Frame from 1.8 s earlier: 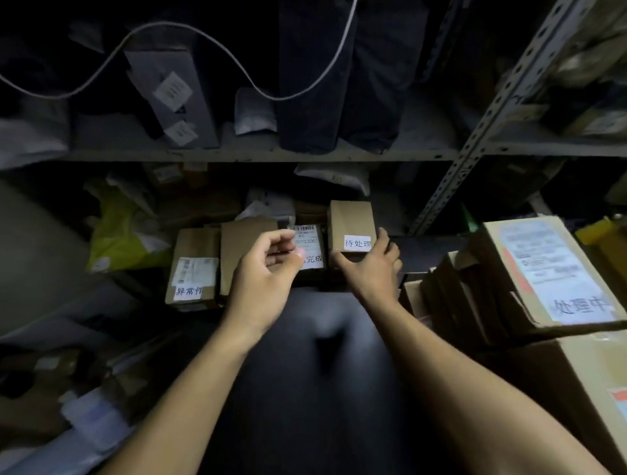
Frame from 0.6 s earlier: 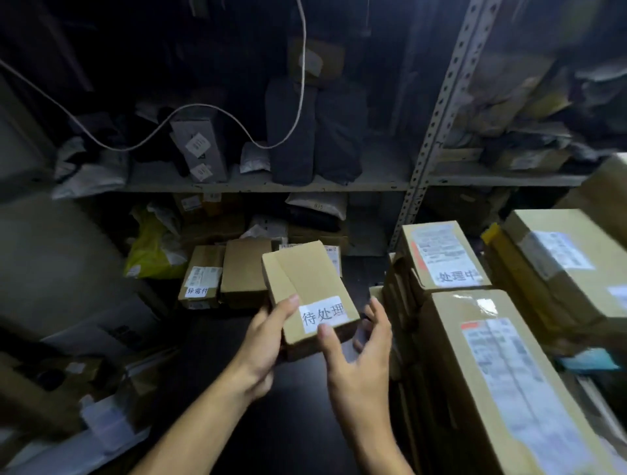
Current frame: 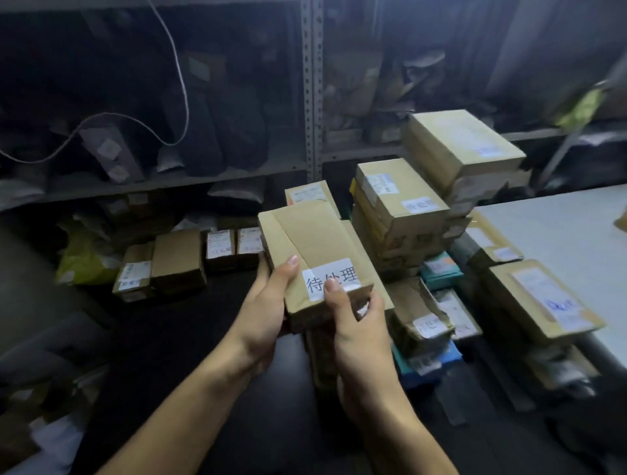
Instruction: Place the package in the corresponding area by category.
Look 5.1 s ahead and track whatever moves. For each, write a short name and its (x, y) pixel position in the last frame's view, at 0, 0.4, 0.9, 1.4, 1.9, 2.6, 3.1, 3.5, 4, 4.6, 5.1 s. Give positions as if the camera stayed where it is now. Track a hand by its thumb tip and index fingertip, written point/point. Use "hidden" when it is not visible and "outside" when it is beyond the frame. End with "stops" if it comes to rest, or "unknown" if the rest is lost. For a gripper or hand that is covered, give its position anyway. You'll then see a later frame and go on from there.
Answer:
plain cardboard box labeled 待处理: (315, 258) (408, 265) (482, 266) (448, 286) (427, 287) (432, 286) (427, 293) stops
left hand: (296, 259)/(305, 247) (392, 264)/(394, 250) (402, 235)/(403, 256) (382, 244)/(396, 269) (381, 244)/(398, 268) (389, 246)/(403, 269) (364, 235)/(391, 249) (245, 232)/(275, 236) (125, 247)/(136, 246) (155, 265)/(155, 272) (133, 258)/(136, 256)
right hand: (323, 282)/(340, 271) (435, 297)/(429, 283) (499, 286)/(490, 286) (462, 303)/(461, 299) (449, 296)/(445, 306) (455, 293)/(467, 303) (499, 256)/(497, 246) (310, 231)/(317, 216) (181, 246)/(192, 241) (183, 257)/(193, 264) (194, 256)/(197, 256)

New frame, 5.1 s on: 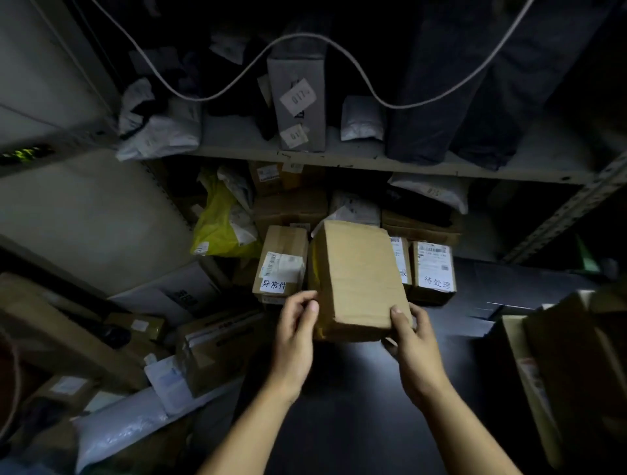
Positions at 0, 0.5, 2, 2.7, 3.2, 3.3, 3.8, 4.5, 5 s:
large yellow-taped cardboard box labeled 异常件: (361, 279) (421, 370) outside hidden outside outside hidden hidden outside
left hand: (318, 300)/(317, 290) (388, 417)/(412, 392) unknown
right hand: (395, 309)/(393, 304) (537, 441)/(515, 403) unknown

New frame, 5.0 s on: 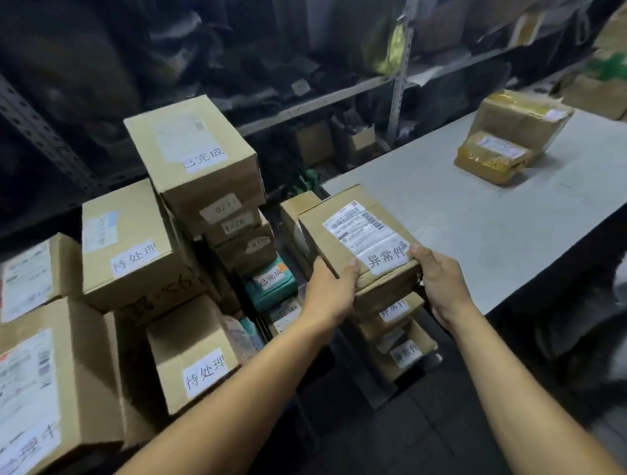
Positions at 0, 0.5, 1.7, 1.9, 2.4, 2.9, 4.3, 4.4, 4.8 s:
large yellow-taped cardboard box labeled 异常件: (361, 243) (363, 260) stops
left hand: (359, 255)/(345, 253) (364, 273)/(338, 269) (36, 266)/(41, 230) outside outside outside outside outside outside
right hand: (407, 242)/(395, 260) (409, 261)/(399, 272) (68, 274)/(84, 217) outside outside outside outside outside outside

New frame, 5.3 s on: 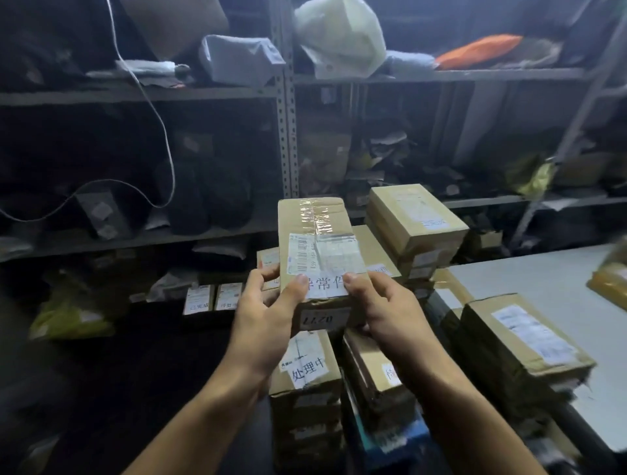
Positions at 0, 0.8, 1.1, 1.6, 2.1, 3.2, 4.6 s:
narrow cardboard box labeled 异常件: (318, 255) (544, 206) (540, 193) (474, 251) (461, 279) stops
left hand: (303, 275)/(293, 264) (571, 226)/(543, 214) (552, 212)/(533, 198) (480, 267)/(470, 261) (469, 296)/(464, 288) (520, 203)/(511, 194) (135, 254)/(134, 248)
right hand: (347, 273)/(338, 276) (593, 228)/(569, 229) (575, 215)/(562, 216) (497, 264)/(495, 272) (484, 291)/(486, 296) (538, 201)/(532, 181) (153, 230)/(160, 214)

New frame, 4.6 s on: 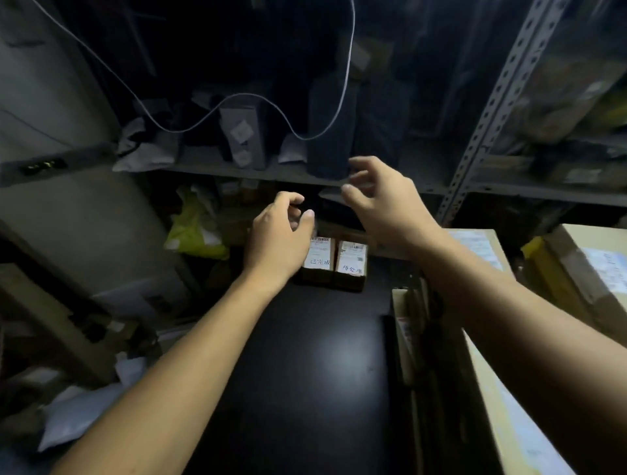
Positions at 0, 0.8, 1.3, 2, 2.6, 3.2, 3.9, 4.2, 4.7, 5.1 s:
small cardboard box labeled 已完成: hidden (311, 252) (293, 217) (381, 187) (574, 250) outside outside outside outside outside
left hand: (308, 210)/(303, 199) (303, 259)/(299, 256) (287, 230)/(283, 224) (361, 205)/(347, 175) (519, 270)/(508, 216) outside outside outside outside outside
right hand: (343, 184)/(348, 159) (321, 264)/(321, 263) (306, 238)/(305, 219) (398, 200)/(401, 172) (588, 280)/(551, 213) outside outside outside outside outside

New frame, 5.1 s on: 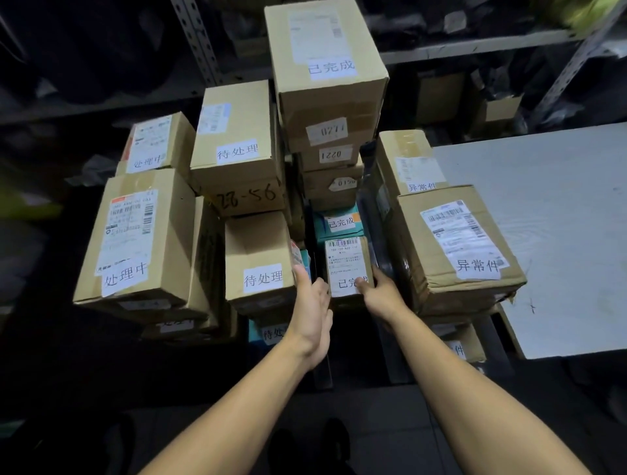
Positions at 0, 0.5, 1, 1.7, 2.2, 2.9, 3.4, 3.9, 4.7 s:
small box with shipping label and 待处理 tag: (158, 183) (158, 183) (158, 183) (158, 183) (158, 183) (144, 185) (19, 127) (10, 98) (178, 58)
left hand: (298, 265)/(326, 276) (304, 253)/(327, 264) (183, 117)/(213, 105) outside (88, 168)/(97, 167) (133, 196)/(138, 193) outside outside/(4, 112) (163, 79)/(184, 82)
right hand: (358, 284)/(359, 270) (364, 263)/(376, 245) (244, 134)/(259, 74) outside (126, 176)/(147, 170) (149, 192)/(152, 194) (32, 140)/(58, 139) (15, 109)/(46, 116) (184, 56)/(201, 88)

